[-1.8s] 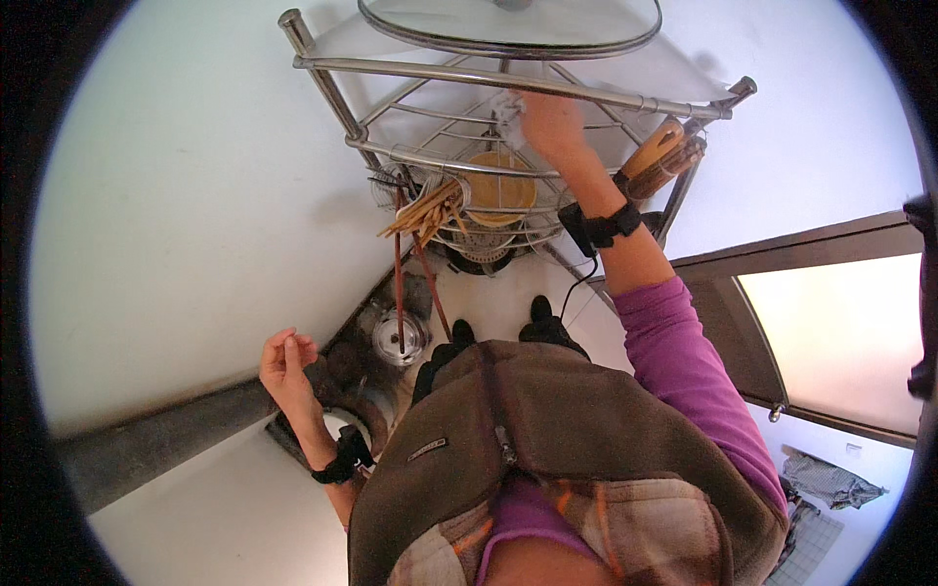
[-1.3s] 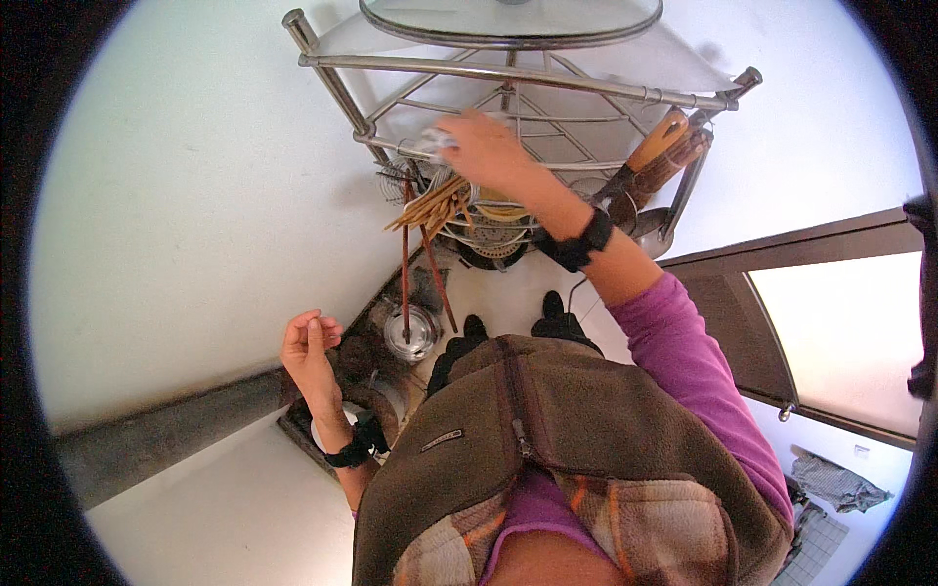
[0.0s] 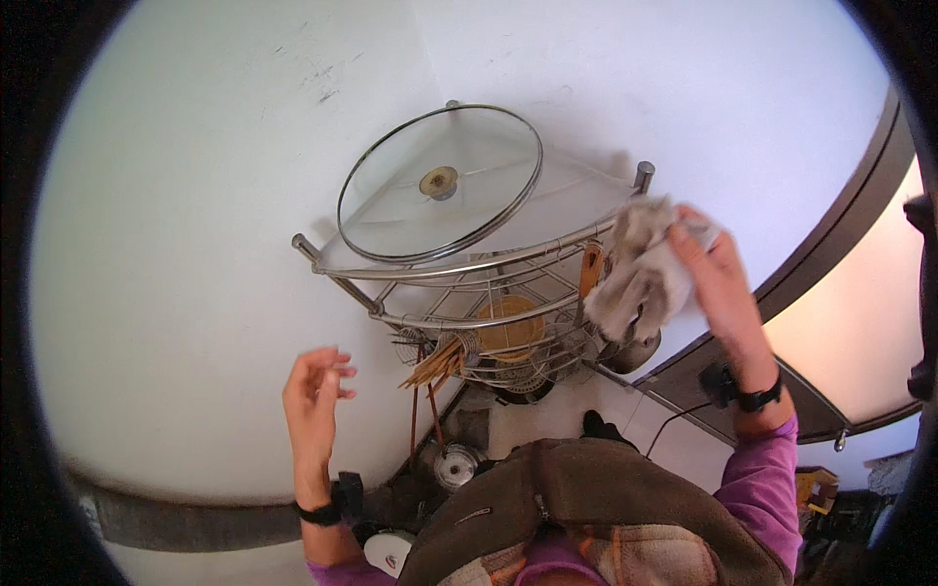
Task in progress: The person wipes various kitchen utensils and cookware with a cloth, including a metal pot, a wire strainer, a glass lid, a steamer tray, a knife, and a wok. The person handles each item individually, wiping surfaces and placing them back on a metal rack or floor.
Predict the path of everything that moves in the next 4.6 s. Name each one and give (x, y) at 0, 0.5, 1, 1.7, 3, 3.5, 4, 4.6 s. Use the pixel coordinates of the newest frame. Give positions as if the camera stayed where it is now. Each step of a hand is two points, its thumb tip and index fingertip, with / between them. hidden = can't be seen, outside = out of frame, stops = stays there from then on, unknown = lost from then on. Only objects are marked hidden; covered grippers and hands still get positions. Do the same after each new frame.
light grey cloth: (642, 271) (556, 52) (500, 81) (546, 127) (529, 131) (596, 140) (546, 270) (691, 159)
large glass lid: (440, 182) (436, 185) (385, 186) (426, 194) stops
translucent plastic sheet: (506, 202) (506, 202) (511, 219) (512, 213) (506, 209) (495, 215) (487, 216) (500, 209)
left hand: (331, 368)/(335, 355) (378, 233)/(401, 242) (335, 271)/(340, 261) (392, 266)/(399, 267) (391, 267)/(415, 284) (410, 296)/(419, 269) (420, 302)/(435, 274) (411, 302)/(419, 264)
right hand: (673, 231)/(653, 226) outside/(576, 20) (489, 56)/(494, 52) (524, 116)/(514, 108) (519, 124)/(513, 113) (601, 135)/(589, 130) (547, 251)/(509, 241) (694, 174)/(690, 135)

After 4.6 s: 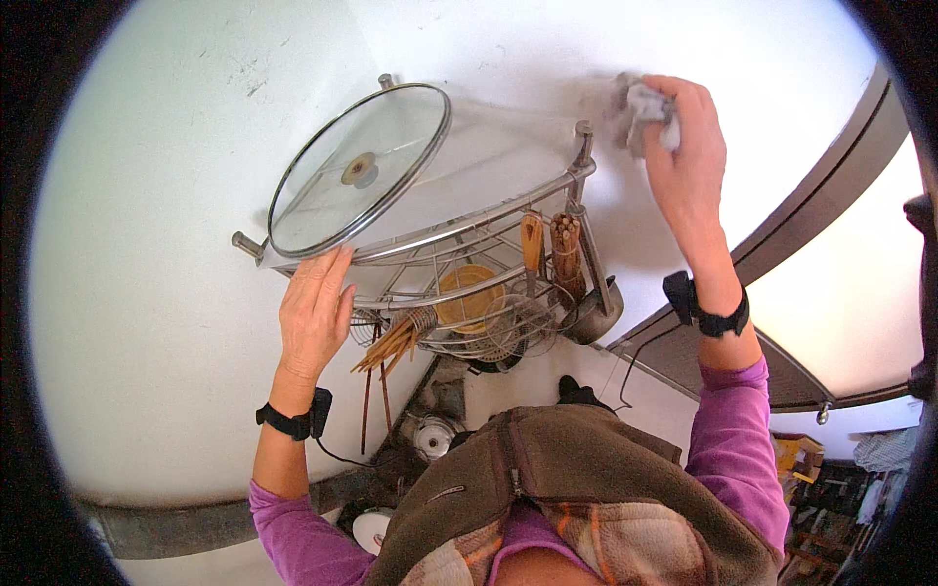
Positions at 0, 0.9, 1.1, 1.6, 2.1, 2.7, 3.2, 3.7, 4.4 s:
light grey cloth: (642, 114) (643, 168) (645, 274) (494, 444) (316, 560) (328, 547) (425, 531) (420, 552) (421, 479)
left hand: (347, 287)/(347, 249) (302, 304)/(301, 274) (253, 395)/(228, 373) outside outside outside (420, 568)/(373, 523) (414, 560)/(411, 556) (410, 524)/(410, 520)
right hand: (647, 131)/(639, 87) (650, 173)/(653, 158) (678, 232)/(662, 218) (593, 400)/(527, 403) outside/(308, 550) (324, 542)/(308, 518) (438, 526)/(402, 534) (418, 536)/(397, 542) (422, 480)/(420, 470)

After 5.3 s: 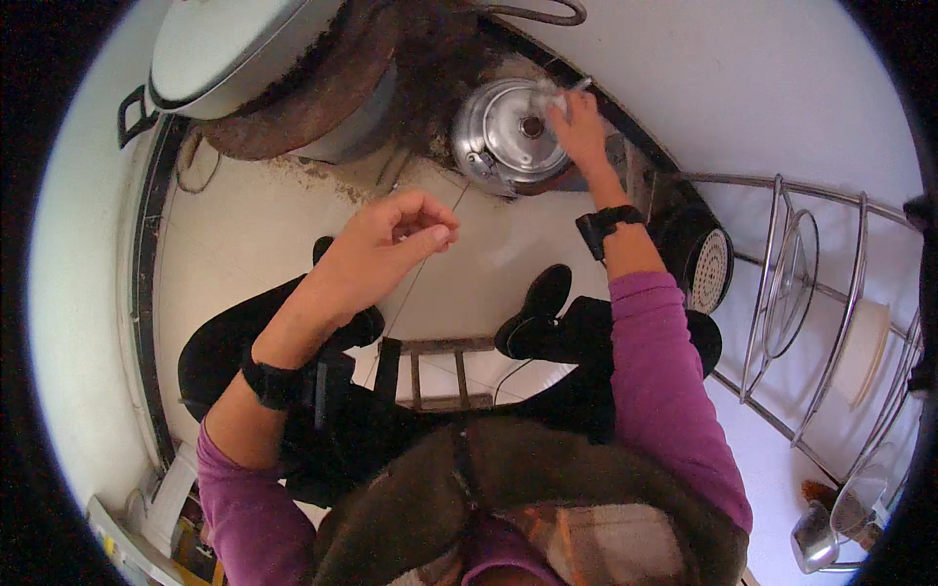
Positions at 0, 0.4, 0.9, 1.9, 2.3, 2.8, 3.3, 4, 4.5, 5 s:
light grey cloth: (554, 100) (508, 165) (534, 85) (449, 162) (455, 163) (497, 206) (569, 118) (558, 136) (502, 71) (471, 175)
left hand: (443, 235)/(450, 234) (440, 238)/(450, 245) (546, 294)/(541, 292) (556, 288)/(549, 286) (554, 290)/(544, 288) (551, 318)/(545, 315) (540, 304)/(536, 305) (550, 311)/(548, 309) (549, 293)/(543, 294) (532, 292)/(532, 294)
right hand: (554, 113)/(566, 97) (517, 174)/(523, 151) (531, 106)/(543, 93) (460, 175)/(460, 171) (465, 185)/(465, 182) (518, 220)/(508, 205) (575, 130)/(582, 121) (557, 124)/(567, 125) (504, 77)/(512, 76) (463, 202)/(462, 198)

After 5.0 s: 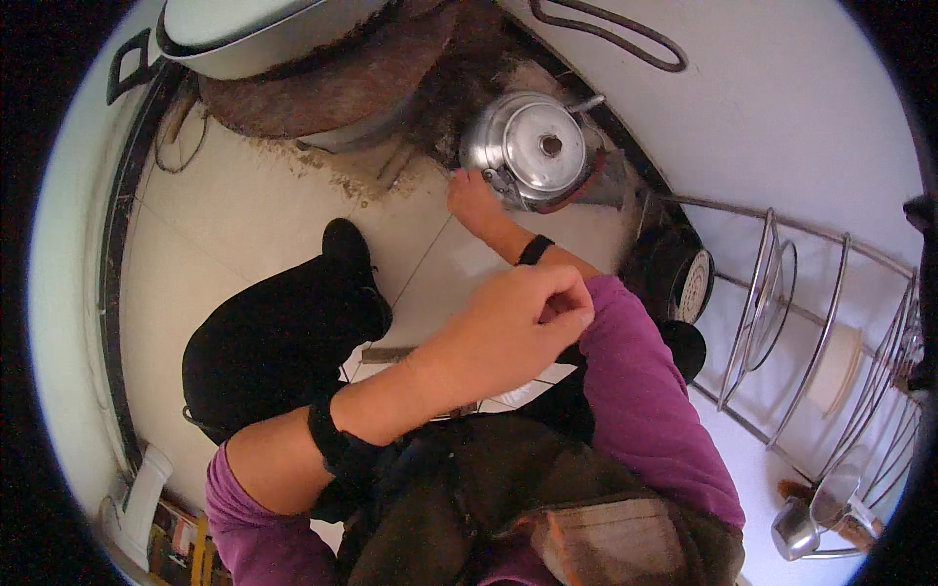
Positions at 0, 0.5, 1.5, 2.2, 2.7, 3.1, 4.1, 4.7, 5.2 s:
light grey cloth: (472, 176) (563, 229) (486, 223) (655, 337) (656, 322) (638, 392) (705, 386) (712, 377) (695, 407)
perforated metal steamer tray: (695, 287) (695, 287) (695, 287) (695, 287) (691, 293) (686, 339) (690, 397) (680, 405) (702, 373)
left hand: (587, 316)/(580, 315) (564, 301)/(567, 304) (617, 303)/(611, 305) (742, 295)/(735, 286) (712, 290)/(707, 289) (681, 323)/(670, 313) (658, 380)/(662, 371) (655, 388)/(658, 382) (675, 360)/(680, 350)
right hand: (462, 204)/(461, 199) (564, 217)/(563, 216) (502, 219)/(497, 215) (665, 330)/(658, 324) (675, 312)/(671, 310) (663, 371)/(656, 366) (681, 406)/(708, 398) (678, 400)/(698, 393) (681, 417)/(694, 414)

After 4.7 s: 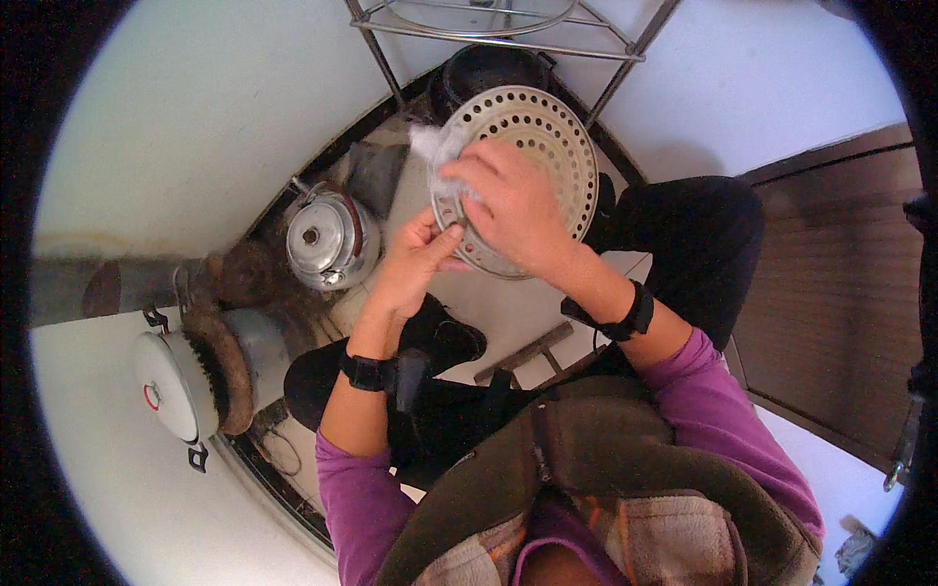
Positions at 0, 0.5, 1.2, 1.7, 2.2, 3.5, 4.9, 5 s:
light grey cloth: (440, 152) (555, 141) (528, 144) (533, 226) (520, 155) (459, 103) (604, 186) (605, 186)
perforated metal steamer tray: (516, 179) (477, 142) (442, 122) (439, 108) (442, 164) (509, 185) (479, 150) (480, 150)
left hand: (458, 225)/(469, 209) (418, 202)/(426, 184) (398, 195)/(402, 176) (396, 192)/(399, 168) (387, 196)/(388, 171) (462, 243)/(458, 196) (435, 222)/(425, 184) (435, 222)/(426, 184)
right hand: (474, 199)/(457, 176) (570, 164)/(564, 145) (545, 166)/(539, 147) (513, 169)/(506, 165) (533, 198)/(511, 176) (498, 152)/(473, 125) (590, 139)/(570, 142) (590, 139)/(570, 142)

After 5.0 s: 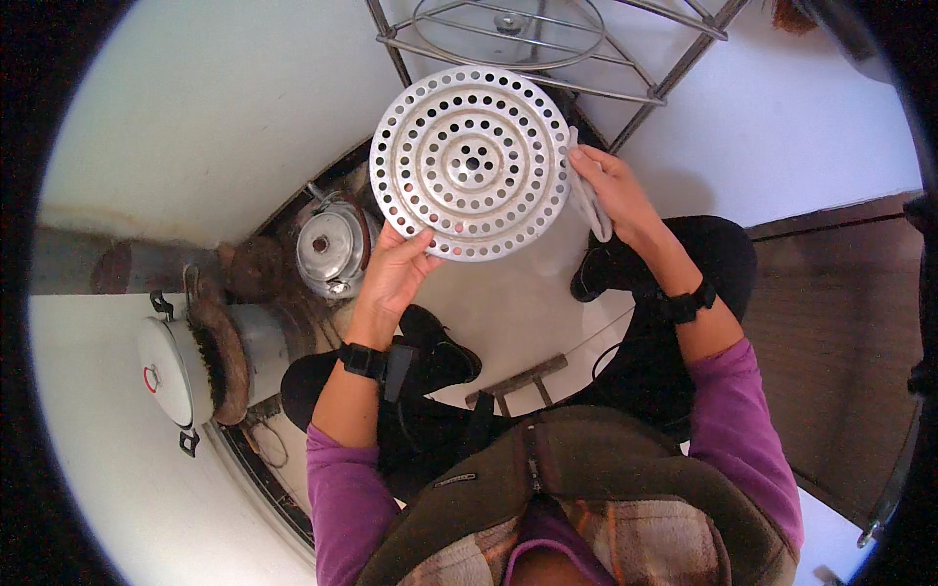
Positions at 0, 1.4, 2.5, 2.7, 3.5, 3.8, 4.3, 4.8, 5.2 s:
light grey cloth: (589, 198) (562, 231) (583, 201) (595, 114) (580, 80) (580, 102) (533, 174) (515, 165) (504, 272)
perforated metal steamer tray: (472, 163) (456, 164) (481, 110) (534, 31) (538, 29) (539, 39) (537, 40) (537, 40) hidden
steel cleaver: hidden hidden hidden (485, 141) (485, 141) (485, 141) (485, 141) (494, 124) (436, 168)
left hand: (429, 228)/(423, 194) (417, 218)/(409, 190) (379, 208)/(407, 205) (398, 217)/(413, 215) (403, 219)/(416, 216) (402, 216)/(415, 214) (405, 217)/(417, 213) (405, 216)/(417, 213) (441, 225)/(446, 222)
right hand: (574, 153)/(557, 157) (535, 194)/(520, 202) (560, 146)/(543, 150) (586, 70)/(573, 75) (564, 44)/(557, 51) (566, 57)/(559, 68) (525, 144)/(520, 161) (511, 143)/(502, 152) (492, 237)/(485, 252)

